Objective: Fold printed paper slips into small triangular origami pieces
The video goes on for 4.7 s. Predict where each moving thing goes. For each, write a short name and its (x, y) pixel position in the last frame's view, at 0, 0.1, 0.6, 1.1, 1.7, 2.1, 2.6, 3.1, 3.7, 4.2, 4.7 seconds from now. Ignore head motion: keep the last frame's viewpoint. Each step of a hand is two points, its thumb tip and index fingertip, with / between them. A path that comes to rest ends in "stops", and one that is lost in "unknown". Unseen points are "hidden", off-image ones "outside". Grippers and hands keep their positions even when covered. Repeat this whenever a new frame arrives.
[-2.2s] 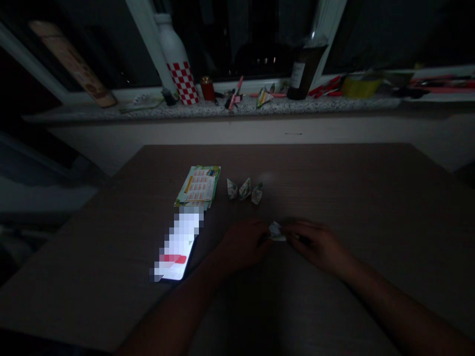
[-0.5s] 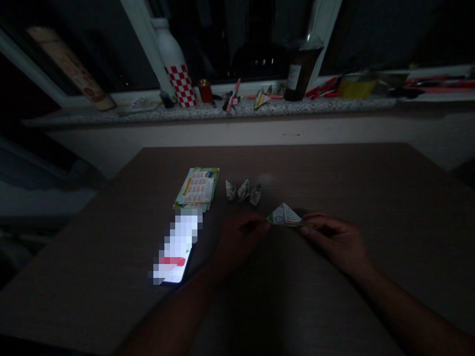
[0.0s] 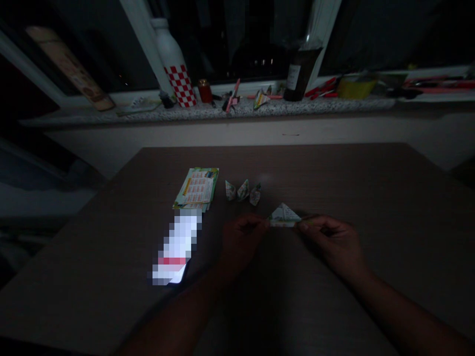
left hand: (268, 222)/(268, 227) (267, 221)/(267, 228) (270, 223)/(260, 224) (284, 232)/(278, 225) (282, 230)/(277, 230) (284, 231)/(279, 229) (284, 233)/(275, 222) (284, 232)/(275, 222) (285, 233)/(275, 224) (283, 233)/(272, 223) (279, 232)/(269, 224)
right hand: (300, 224)/(300, 227) (299, 224)/(300, 227) (296, 224)/(301, 231) (294, 229)/(300, 237) (290, 231)/(297, 227) (287, 235)/(297, 219) (289, 236)/(297, 217) (289, 236)/(294, 217) (288, 237)/(295, 217) (293, 235)/(296, 216) (297, 233)/(295, 210)

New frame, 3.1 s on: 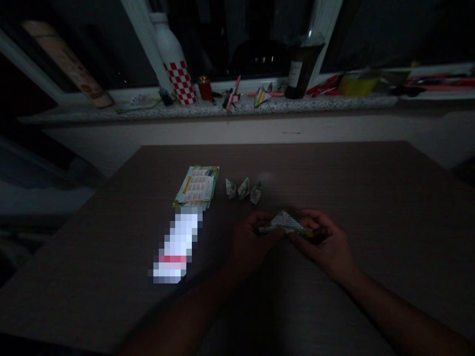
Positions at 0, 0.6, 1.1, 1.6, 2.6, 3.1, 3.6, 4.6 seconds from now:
folded printed paper slip: (284, 222) (286, 224) (283, 223) (280, 223) (282, 232) (289, 239) (291, 251) (293, 243)
left hand: (284, 231)/(276, 221) (286, 232)/(276, 223) (284, 231)/(272, 221) (280, 230)/(270, 222) (277, 229)/(272, 218) (283, 245)/(288, 245) (289, 253)/(287, 257) (279, 245)/(277, 246)
right hand: (290, 235)/(295, 215) (289, 235)/(296, 216) (294, 233)/(297, 214) (298, 232)/(296, 208) (295, 243)/(290, 240) (296, 247)/(293, 244) (294, 255)/(296, 258) (312, 247)/(311, 246)

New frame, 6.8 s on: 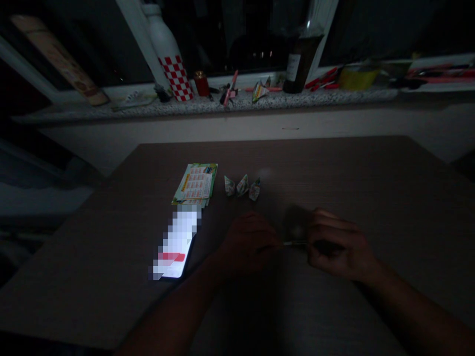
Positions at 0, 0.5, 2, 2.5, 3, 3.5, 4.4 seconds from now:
folded printed paper slip: (294, 243) (288, 240) (283, 263) (286, 257) (283, 270) (287, 268) (286, 263)
left hand: (281, 247)/(282, 248) (281, 245)/(278, 244) (293, 248)/(284, 260) (293, 248)/(285, 264) (294, 250)/(279, 267) (295, 250)/(280, 265) (289, 245)/(276, 262)
right hand: (307, 244)/(310, 250) (303, 243)/(301, 240) (293, 247)/(290, 252) (290, 248)/(295, 251) (289, 251)/(296, 257) (292, 248)/(296, 253) (292, 249)/(294, 251)

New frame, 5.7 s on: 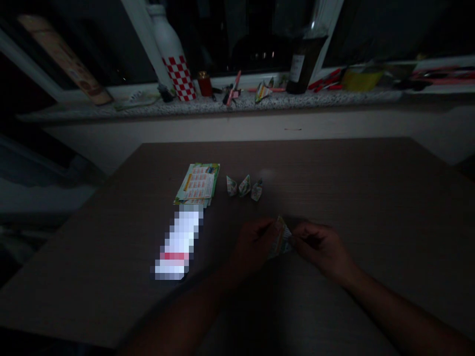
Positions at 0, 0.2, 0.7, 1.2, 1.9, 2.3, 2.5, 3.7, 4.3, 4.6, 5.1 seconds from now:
folded printed paper slip: (281, 239) (290, 225) (302, 222) (298, 224) (291, 235) (292, 240) (292, 239) (288, 235) (289, 233) (293, 238) (302, 238)
left hand: (281, 224)/(282, 238) (283, 228)/(285, 228) (285, 233)/(285, 238) (285, 235)/(286, 233) (286, 243)/(289, 237) (288, 245)/(287, 242) (285, 244)/(285, 242) (279, 241)/(277, 226) (273, 234)/(272, 230) (279, 238)/(280, 236) (277, 232)/(280, 229)
right hand: (289, 238)/(291, 246) (297, 225)/(298, 232) (289, 231)/(292, 242) (290, 229)/(291, 232) (300, 243)/(293, 241) (301, 247)/(294, 248) (303, 246)/(296, 247) (302, 238)/(301, 238) (309, 235)/(307, 231) (304, 236)/(304, 236) (301, 232)/(303, 232)

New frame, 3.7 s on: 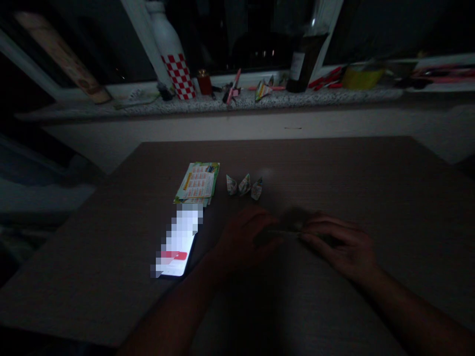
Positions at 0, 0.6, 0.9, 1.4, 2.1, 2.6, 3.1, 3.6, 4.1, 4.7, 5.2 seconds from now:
folded printed paper slip: (289, 233) (290, 232) (294, 237) (304, 237) (300, 253) (303, 262) (299, 264) (297, 259) (297, 262) (298, 260) (297, 245)
left hand: (280, 239)/(278, 224) (274, 232)/(273, 229) (280, 236)/(281, 235) (278, 230)/(281, 227) (285, 232)/(286, 245) (293, 245)/(289, 245) (287, 243)/(288, 245) (287, 242)/(288, 245) (289, 248)/(289, 247) (290, 250)/(290, 243) (285, 235)/(284, 237)
right hand: (303, 236)/(302, 236) (311, 233)/(309, 230) (305, 235)/(306, 234) (302, 230)/(305, 230) (295, 243)/(292, 247) (296, 247)/(293, 253) (292, 248)/(291, 253) (293, 246)/(294, 254) (293, 250)/(295, 257) (293, 244)/(293, 252) (296, 230)/(291, 229)

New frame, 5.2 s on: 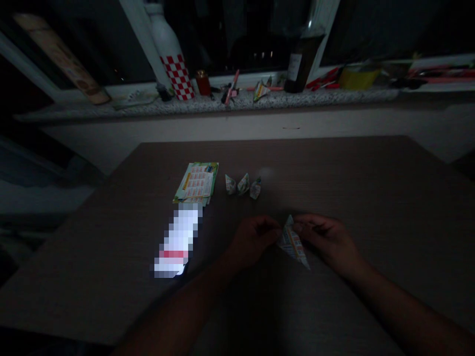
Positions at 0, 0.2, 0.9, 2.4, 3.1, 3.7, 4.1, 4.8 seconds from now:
folded printed paper slip: (293, 242) (290, 239) (285, 238) (301, 246) (299, 244) (300, 249) (297, 243) (289, 219)
left hand: (282, 233)/(281, 235) (283, 232)/(282, 231) (281, 231)/(278, 228) (293, 244)/(293, 239) (289, 243)/(289, 237) (286, 245)/(285, 249) (284, 240)/(282, 245) (277, 223)/(277, 225)
right hand: (293, 228)/(288, 227) (292, 225)/(288, 226) (290, 240)/(282, 229) (293, 245)/(298, 243) (292, 244)/(299, 243) (290, 247)/(300, 245) (294, 244)/(296, 241) (293, 238)/(295, 236)

